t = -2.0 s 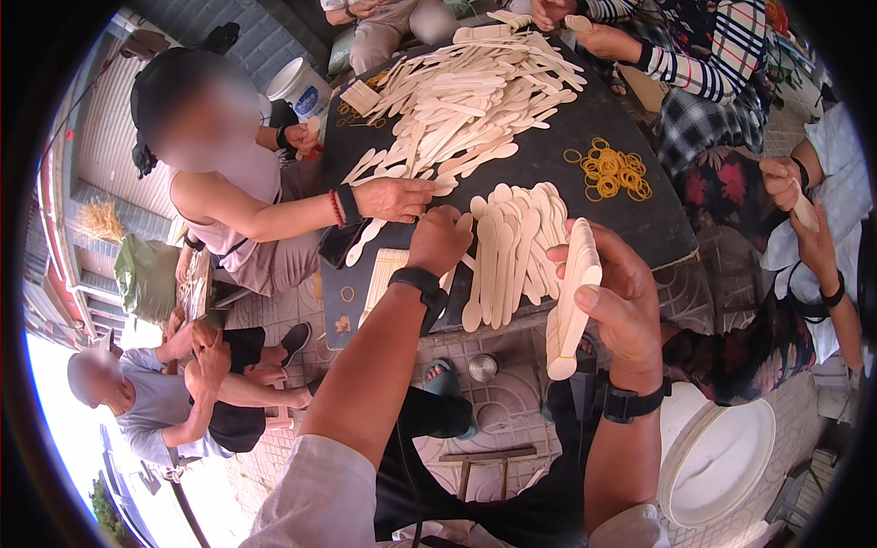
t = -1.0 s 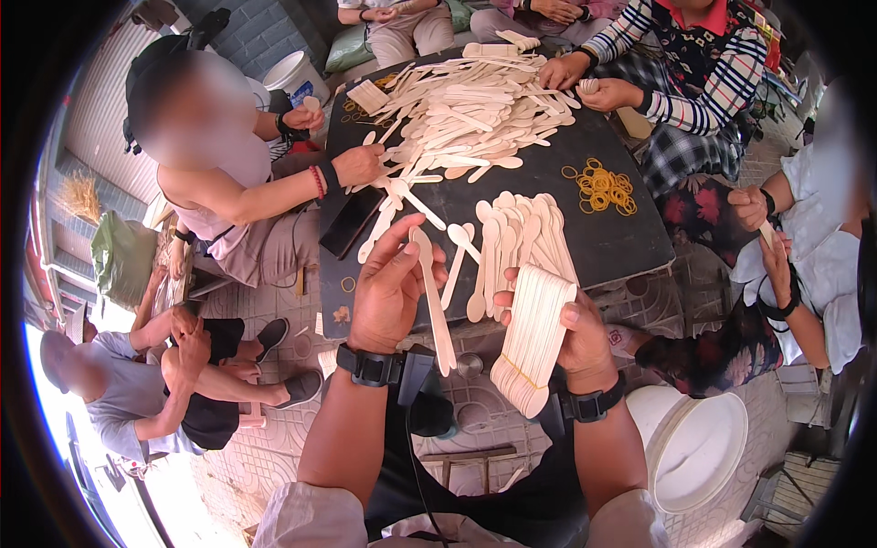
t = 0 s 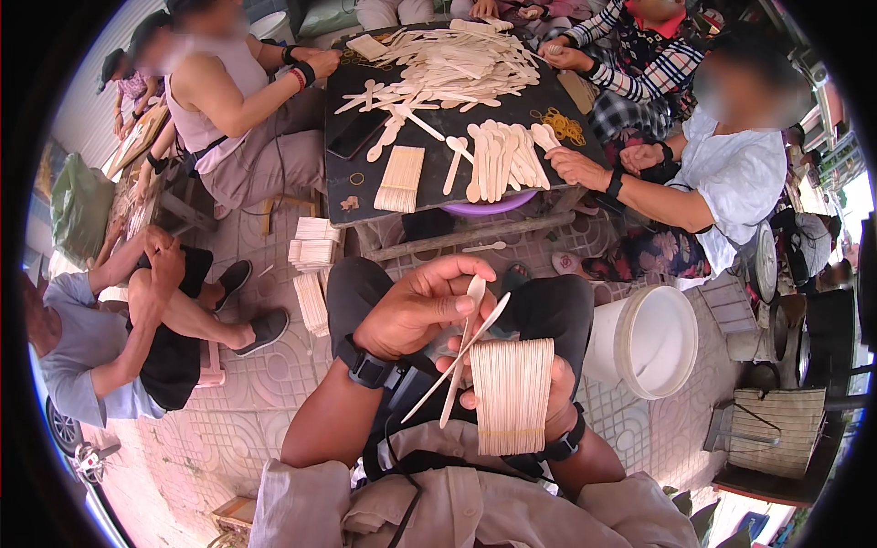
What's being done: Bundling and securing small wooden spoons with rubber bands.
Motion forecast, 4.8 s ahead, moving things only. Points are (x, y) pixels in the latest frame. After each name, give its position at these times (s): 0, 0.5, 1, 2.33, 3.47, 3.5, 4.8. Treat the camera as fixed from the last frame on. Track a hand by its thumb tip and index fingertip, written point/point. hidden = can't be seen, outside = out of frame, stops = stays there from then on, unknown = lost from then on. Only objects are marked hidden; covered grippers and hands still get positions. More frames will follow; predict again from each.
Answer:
rubber-banded bundle of wooden spoons: (513, 395) (504, 408) (496, 418) (434, 300) stops
pair of loose wooden spoons: (460, 352) (460, 370) (463, 371) (522, 326) (489, 367) (491, 375) (501, 429)
left hand: (471, 300)/(495, 276) (463, 333)/(487, 305) (465, 337)/(487, 306) (392, 349)/(476, 317) (417, 313)/(459, 311) (414, 311)/(458, 311) (404, 296)/(457, 294)
right hand: (560, 354)/(466, 337) (545, 375)/(463, 367) (540, 390)/(457, 380) (537, 358)/(535, 282) (495, 383)/(482, 360) (496, 389)/(483, 365) (506, 439)/(488, 423)

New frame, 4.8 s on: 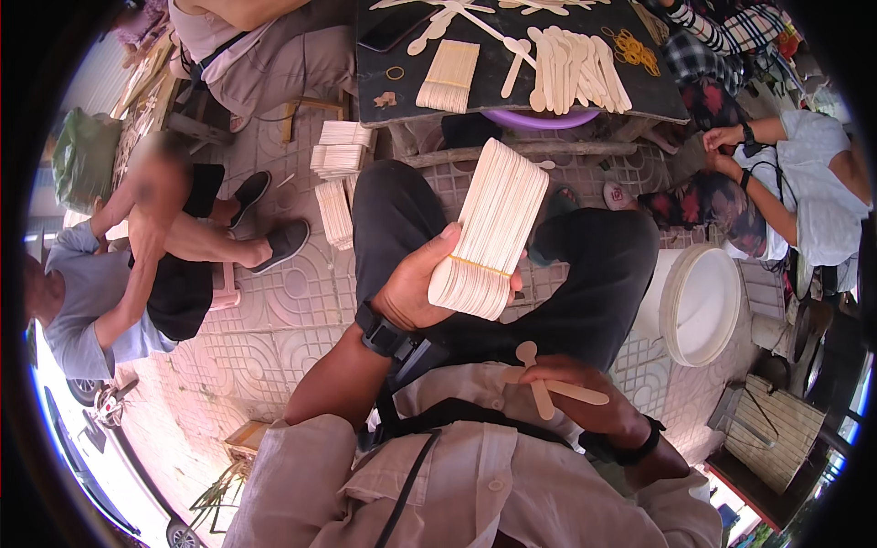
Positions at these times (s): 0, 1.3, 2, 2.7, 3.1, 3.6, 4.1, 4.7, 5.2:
rubber-banded bundle of wooden spoons: (489, 230) (509, 274) (511, 292) (514, 323) (533, 345) (523, 277) (548, 278) (564, 283) (563, 285)
pair of loose wooden spoons: (543, 385) (530, 366) (529, 359) (611, 265) (610, 299) (594, 305) (600, 299) (584, 307) (585, 301)
left hand: (449, 216)/(512, 219) (477, 259)/(535, 276) (484, 273)/(531, 290) (500, 287)/(541, 326) (493, 243)/(535, 315) (525, 284)/(535, 255) (551, 276)/(559, 261) (568, 284)/(572, 270) (571, 287)/(574, 273)
right hand: (545, 396)/(530, 377) (537, 377)/(523, 384) (537, 367)/(534, 378) (589, 294)/(597, 259) (590, 351)/(579, 323) (566, 312)/(568, 295) (581, 311)/(588, 298) (594, 325)/(599, 329) (597, 326)/(598, 328)

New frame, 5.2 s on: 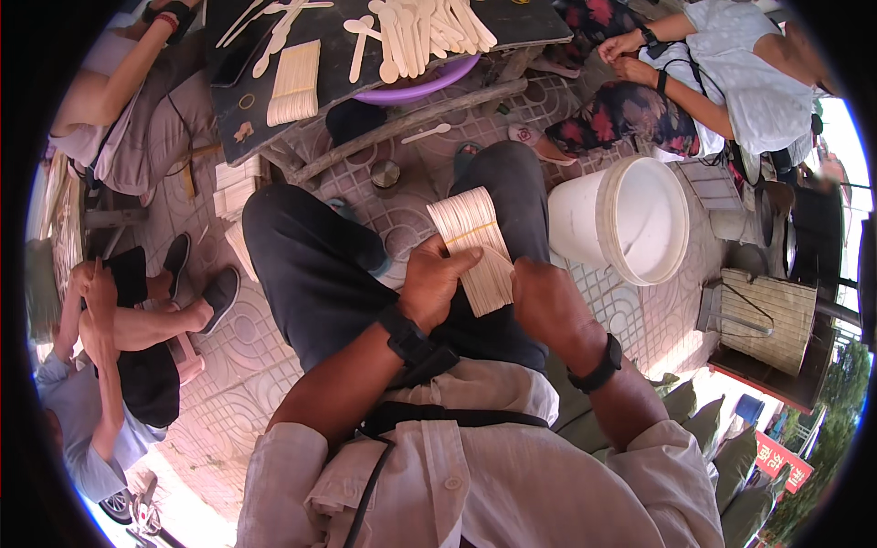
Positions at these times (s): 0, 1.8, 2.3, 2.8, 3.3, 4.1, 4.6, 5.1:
rubber-banded bundle of wooden spoons: (474, 251) (469, 256) (465, 263) (467, 262) (472, 264) (484, 282) (485, 297) (490, 301)
pair of loose wooden spoons: (503, 260) (556, 267) (508, 298) (516, 317) (529, 327) (595, 270) (566, 234) (554, 220)
left hand: (482, 251)/(483, 234) (475, 248)/(492, 231) (475, 259)/(484, 242) (481, 260)/(483, 240) (482, 261)/(487, 245) (493, 269)/(496, 247) (498, 276)/(499, 251) (499, 281)/(503, 261)
right hand: (524, 282)/(526, 283) (561, 266)/(546, 259) (524, 314)/(505, 304) (518, 336)/(528, 299) (520, 345)/(517, 338) (587, 280)/(572, 269) (550, 238)/(545, 228) (537, 231)/(537, 219)

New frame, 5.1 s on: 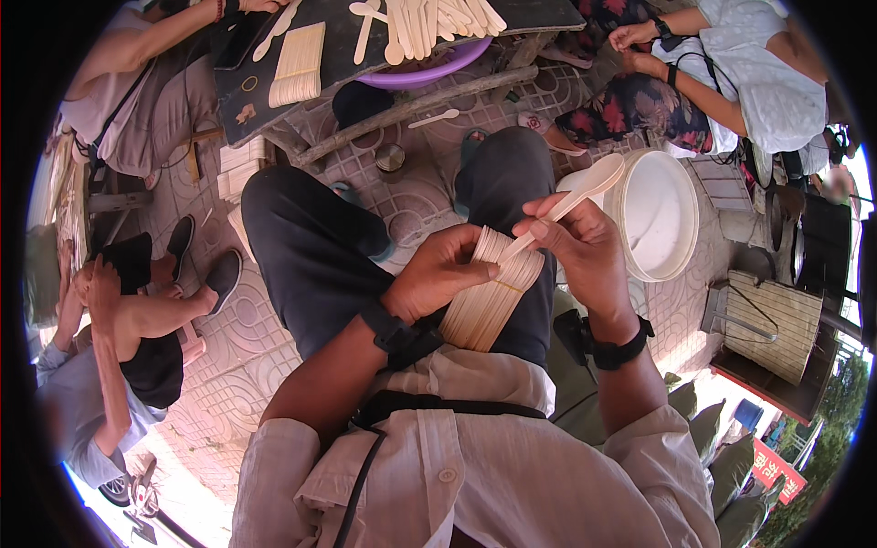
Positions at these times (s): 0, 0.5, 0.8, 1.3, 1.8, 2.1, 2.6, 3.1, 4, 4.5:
rubber-banded bundle of wooden spoons: (491, 290) (489, 292) (491, 292) (493, 293) (488, 298) (484, 295) (481, 295) (484, 296) (474, 300) (475, 297)
pair of loose wooden spoons: (559, 210) (541, 197) (539, 196) (544, 201) (525, 213) (521, 217) (518, 212) (521, 219) hidden hidden
right hand: (541, 220)/(541, 207) (523, 212)/(524, 205) (522, 209)/(524, 207) (528, 215)/(527, 211) (508, 238)/(509, 230) (506, 238)/(506, 236) (497, 241)/(500, 231) (519, 215)/(542, 173) (495, 258)/(506, 235) (504, 254)/(506, 245)

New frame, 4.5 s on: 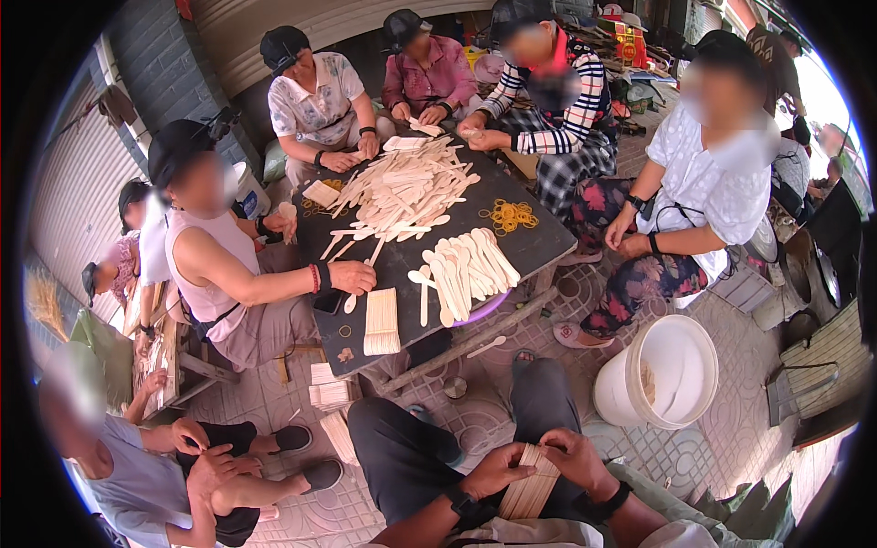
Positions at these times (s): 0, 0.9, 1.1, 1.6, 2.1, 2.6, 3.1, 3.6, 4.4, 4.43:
rubber-banded bundle of wooden spoons: (529, 484) (535, 479) (533, 483) (530, 483) (531, 476) (516, 437) (447, 345) (418, 283) (411, 313) (412, 317)
rubber-banded bundle of wooden spoons: (381, 321) (381, 321) (381, 321) (381, 321) (381, 321) (381, 321) (381, 321) (370, 315) (353, 304) (353, 304)
left hand: (538, 469)/(543, 454) (541, 467)/(542, 451) (540, 470)/(541, 454) (536, 465)/(539, 453) (533, 480)/(540, 464) (515, 456)/(521, 441) (443, 366)/(439, 341) (387, 349)/(378, 324) (402, 331)/(401, 317) (402, 330)/(401, 317)
right hand: (546, 450)/(548, 443) (545, 460)/(548, 442) (543, 462)/(546, 447) (541, 458)/(541, 444) (547, 462)/(545, 442) (521, 439)/(518, 421) (457, 349)/(451, 335) (423, 292)/(421, 277) (416, 324)/(410, 311) (416, 324)/(410, 312)

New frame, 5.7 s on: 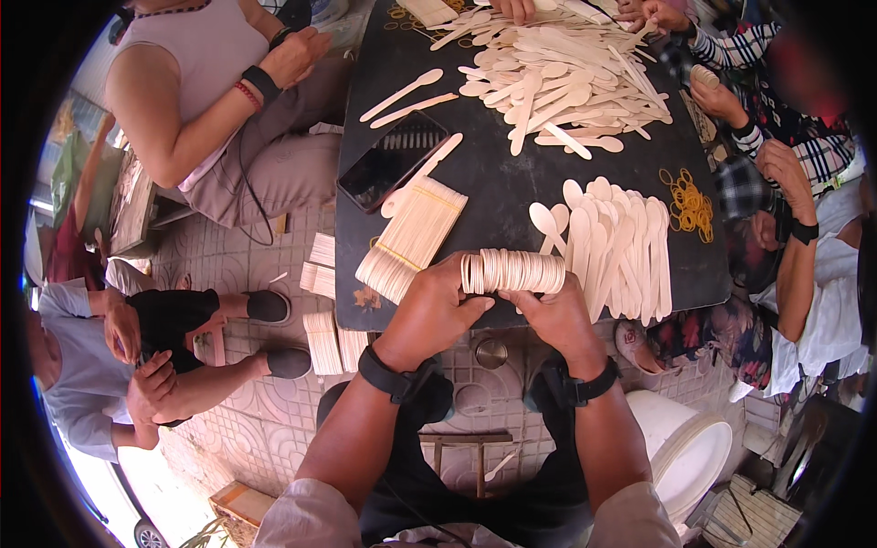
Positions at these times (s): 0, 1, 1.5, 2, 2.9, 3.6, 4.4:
rubber-banded bundle of wooden spoons: (513, 273) (513, 284) (519, 290) (522, 292) (524, 296) (489, 236) (508, 262)
left hand: (490, 299)/(496, 268) (500, 306)/(498, 255) (502, 314)/(504, 263) (509, 318)/(513, 267) (442, 297)/(444, 238) (480, 283)/(485, 241) (482, 281)/(488, 262)
right hand: (509, 290)/(507, 268) (514, 305)/(528, 265) (516, 314)/(531, 268) (521, 316)/(533, 270) (529, 322)/(541, 279) (530, 302)/(536, 255) (519, 288)/(515, 264)

